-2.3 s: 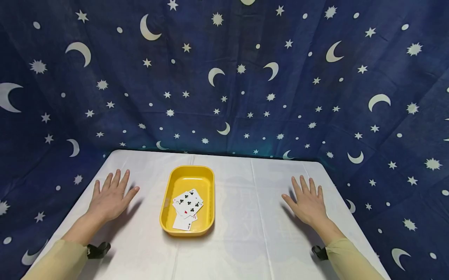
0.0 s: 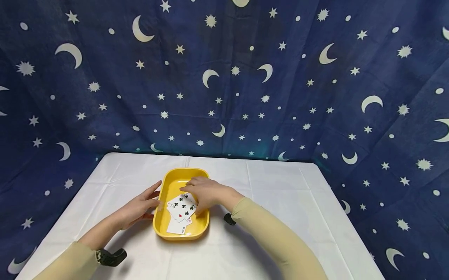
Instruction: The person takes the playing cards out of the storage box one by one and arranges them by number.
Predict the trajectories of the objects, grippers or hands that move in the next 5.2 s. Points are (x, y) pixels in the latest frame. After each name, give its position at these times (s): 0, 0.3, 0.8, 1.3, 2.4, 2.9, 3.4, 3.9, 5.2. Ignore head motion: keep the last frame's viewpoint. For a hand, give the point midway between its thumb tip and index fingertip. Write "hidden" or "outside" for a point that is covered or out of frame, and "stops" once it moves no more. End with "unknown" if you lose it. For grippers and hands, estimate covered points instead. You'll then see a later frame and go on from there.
five of clubs playing card: (184, 205) (184, 205) (183, 206) (185, 206) (210, 177) (236, 176) (241, 186) stops
right hand: (188, 203) (186, 205) (184, 206) (185, 208) (210, 179) (236, 178) (242, 187) stops

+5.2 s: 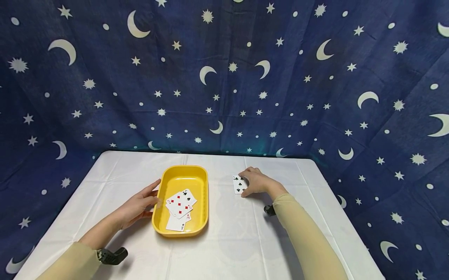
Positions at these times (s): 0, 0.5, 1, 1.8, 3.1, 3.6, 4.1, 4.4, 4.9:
five of diamonds playing card: (180, 205) (180, 205) (180, 205) (180, 205) (179, 205) (183, 193) (219, 172) (240, 171) (255, 180)
right hand: (241, 186) (235, 176) (208, 177) (183, 203) (184, 207) (186, 194) (222, 174) (243, 173) (259, 182)

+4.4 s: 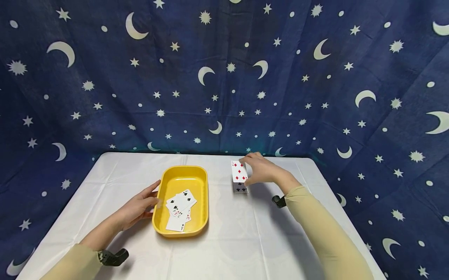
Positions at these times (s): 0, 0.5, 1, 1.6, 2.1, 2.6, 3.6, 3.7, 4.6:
five of diamonds playing card: (239, 171) (254, 180) (257, 183) stops
right hand: (242, 173) (258, 182) (261, 185) (261, 185) (262, 185) (259, 183) (211, 175) (207, 177) (183, 200)

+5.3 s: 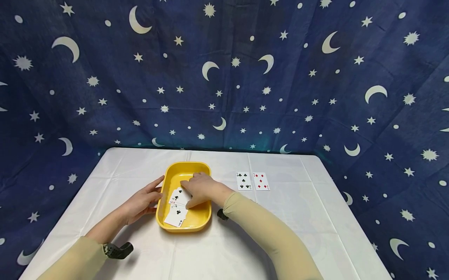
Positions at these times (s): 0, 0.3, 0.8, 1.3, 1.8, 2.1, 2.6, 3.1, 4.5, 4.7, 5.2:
four of spades playing card: (182, 196) (183, 198) (184, 200) (185, 199) (185, 200) (186, 196) (203, 180) (235, 180) (250, 206) stops
right hand: (184, 198) (183, 199) (185, 200) (187, 204) (189, 203) (187, 198) (205, 181) (236, 181) (251, 208) stops

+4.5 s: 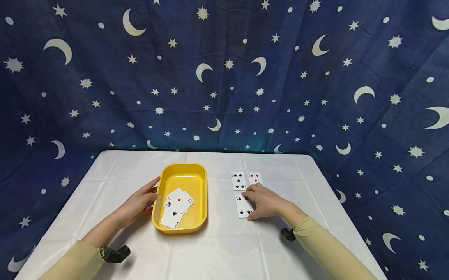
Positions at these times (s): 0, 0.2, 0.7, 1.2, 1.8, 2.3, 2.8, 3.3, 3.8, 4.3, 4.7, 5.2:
ace of diamonds playing card: (179, 201) (179, 201) (179, 201) (179, 201) (179, 201) (179, 201) (179, 201) (179, 201) (179, 201) (180, 202) (180, 199) (189, 181)
right hand: (246, 208) (246, 207) (246, 207) (247, 195) (223, 180) (202, 182) (185, 195) (181, 201) (181, 202) (183, 203) (183, 201) (192, 182)

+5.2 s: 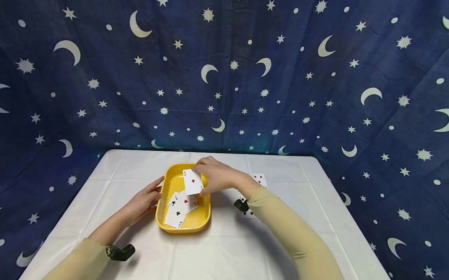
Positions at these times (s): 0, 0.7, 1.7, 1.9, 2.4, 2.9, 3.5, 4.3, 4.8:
ace of diamonds playing card: (193, 181) (239, 191) (252, 235) stops
right hand: (196, 183) (243, 193) (257, 238) (256, 240) (256, 240) (257, 235) (230, 197) (190, 193) (189, 201)

